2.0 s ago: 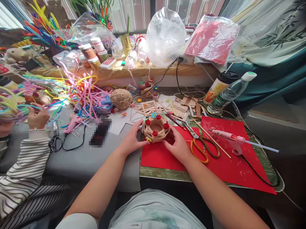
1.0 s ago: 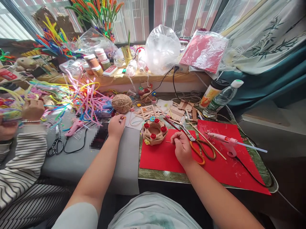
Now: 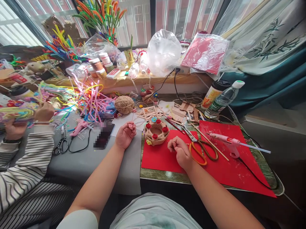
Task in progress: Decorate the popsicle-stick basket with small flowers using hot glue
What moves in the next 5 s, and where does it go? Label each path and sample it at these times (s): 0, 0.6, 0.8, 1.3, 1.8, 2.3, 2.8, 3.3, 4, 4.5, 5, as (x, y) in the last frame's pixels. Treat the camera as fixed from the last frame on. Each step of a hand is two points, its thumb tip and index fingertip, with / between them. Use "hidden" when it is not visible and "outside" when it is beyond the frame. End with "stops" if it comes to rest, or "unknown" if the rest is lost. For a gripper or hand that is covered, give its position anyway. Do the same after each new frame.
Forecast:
small pink flower: (131, 126) (131, 126) (131, 126) (132, 128) (132, 128) (132, 128) (132, 143) (153, 155) (157, 157) (159, 155) (161, 152)
orange-handled scissors: (198, 144) (198, 144) (198, 144) (198, 144) (198, 144) (198, 144) (198, 144) (197, 143) (210, 150) (203, 163) (189, 177)
left hand: (128, 124)/(132, 124) (129, 124)/(132, 124) (133, 127)/(133, 125) (133, 127)/(133, 126) (133, 127)/(134, 126) (134, 130)/(134, 126) (131, 146)/(132, 144) (153, 159)/(154, 155) (157, 157)/(157, 156) (155, 157)/(160, 155) (160, 152)/(157, 151)
right hand: (174, 148)/(176, 148) (175, 144)/(174, 147) (174, 144)/(173, 146) (173, 149)/(174, 149) (172, 149)/(173, 149) (172, 140)/(170, 142) (199, 152)/(193, 144) (202, 154)/(201, 145) (208, 158)/(214, 151) (207, 161)/(192, 164) (196, 190)/(177, 181)

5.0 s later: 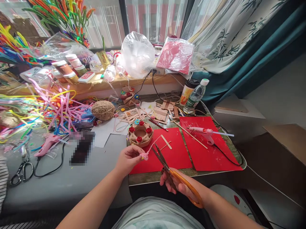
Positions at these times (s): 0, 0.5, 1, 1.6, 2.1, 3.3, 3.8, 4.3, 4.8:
small pink flower: (145, 156) (147, 158) (146, 158) (144, 158) (148, 164) (152, 159) stops
orange-handled scissors: (172, 175) (163, 177) (160, 176) (162, 173) (180, 145) stops
pink hot glue gun with red label: (203, 132) (203, 132) (203, 132) (203, 132) (203, 132) (178, 160) stops
left hand: (144, 156)/(142, 155) (148, 158)/(144, 157) (148, 159)/(144, 158) (146, 159)/(142, 157) (148, 164)/(147, 162) (149, 160)/(152, 161) (149, 160)/(151, 162) (148, 160)/(150, 163) (148, 162)/(151, 165)
right hand: (181, 186)/(165, 180) (167, 183)/(156, 182) (162, 178)/(153, 183) (163, 175)/(157, 178) (184, 150)/(186, 146) (177, 166)/(178, 165) (178, 168)/(178, 167) stops

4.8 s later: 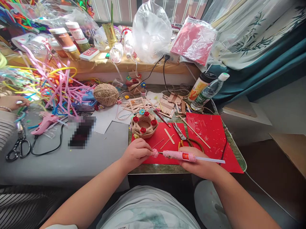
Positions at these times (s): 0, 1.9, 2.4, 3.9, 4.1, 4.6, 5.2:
small pink flower: (155, 153) (147, 142) (147, 141) (144, 139) stops
pink hot glue gun with red label: (182, 156) (214, 131) stops
left hand: (151, 154)/(154, 157) (145, 144)/(143, 147) (145, 144)/(143, 146) (140, 145)/(134, 138) (141, 144)/(126, 121) (143, 138)/(133, 117) (142, 137)/(133, 117)
right hand: (180, 162)/(184, 164) (214, 138)/(225, 138) (154, 148)/(156, 136) (147, 138)/(155, 123) (147, 138)/(155, 123) (147, 138)/(156, 123) (148, 136)/(155, 123)

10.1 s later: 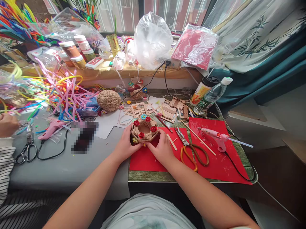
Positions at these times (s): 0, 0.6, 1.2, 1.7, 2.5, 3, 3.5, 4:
left hand: (143, 142)/(134, 122) (143, 142)/(134, 122) (143, 141)/(135, 123) (144, 144)/(134, 122) (143, 145)/(134, 122) (143, 142)/(135, 123) (138, 139)/(131, 122) (138, 156)/(143, 152)
right hand: (147, 141)/(156, 129) (146, 145)/(156, 129) (148, 142)/(156, 129) (148, 144)/(157, 129) (147, 142)/(156, 130) (148, 141)/(155, 130) (167, 140)/(163, 140) (168, 154)/(165, 160)

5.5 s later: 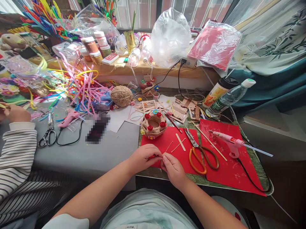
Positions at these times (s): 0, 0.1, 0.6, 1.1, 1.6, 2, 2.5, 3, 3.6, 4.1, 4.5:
left hand: (161, 159)/(162, 159) (160, 159)/(162, 159) (162, 165)/(167, 156) (154, 149)/(155, 150) (163, 158)/(166, 159) (161, 156)/(164, 158) (160, 153)/(160, 155) (148, 136)/(144, 117) (150, 138)/(145, 115) stops
right hand: (163, 157)/(163, 166) (163, 157)/(162, 166) (161, 158)/(160, 165) (163, 163)/(158, 167) (165, 157)/(163, 165) (164, 157)/(163, 165) (165, 157)/(162, 162) (170, 153)/(164, 157) (153, 137)/(166, 121) stops

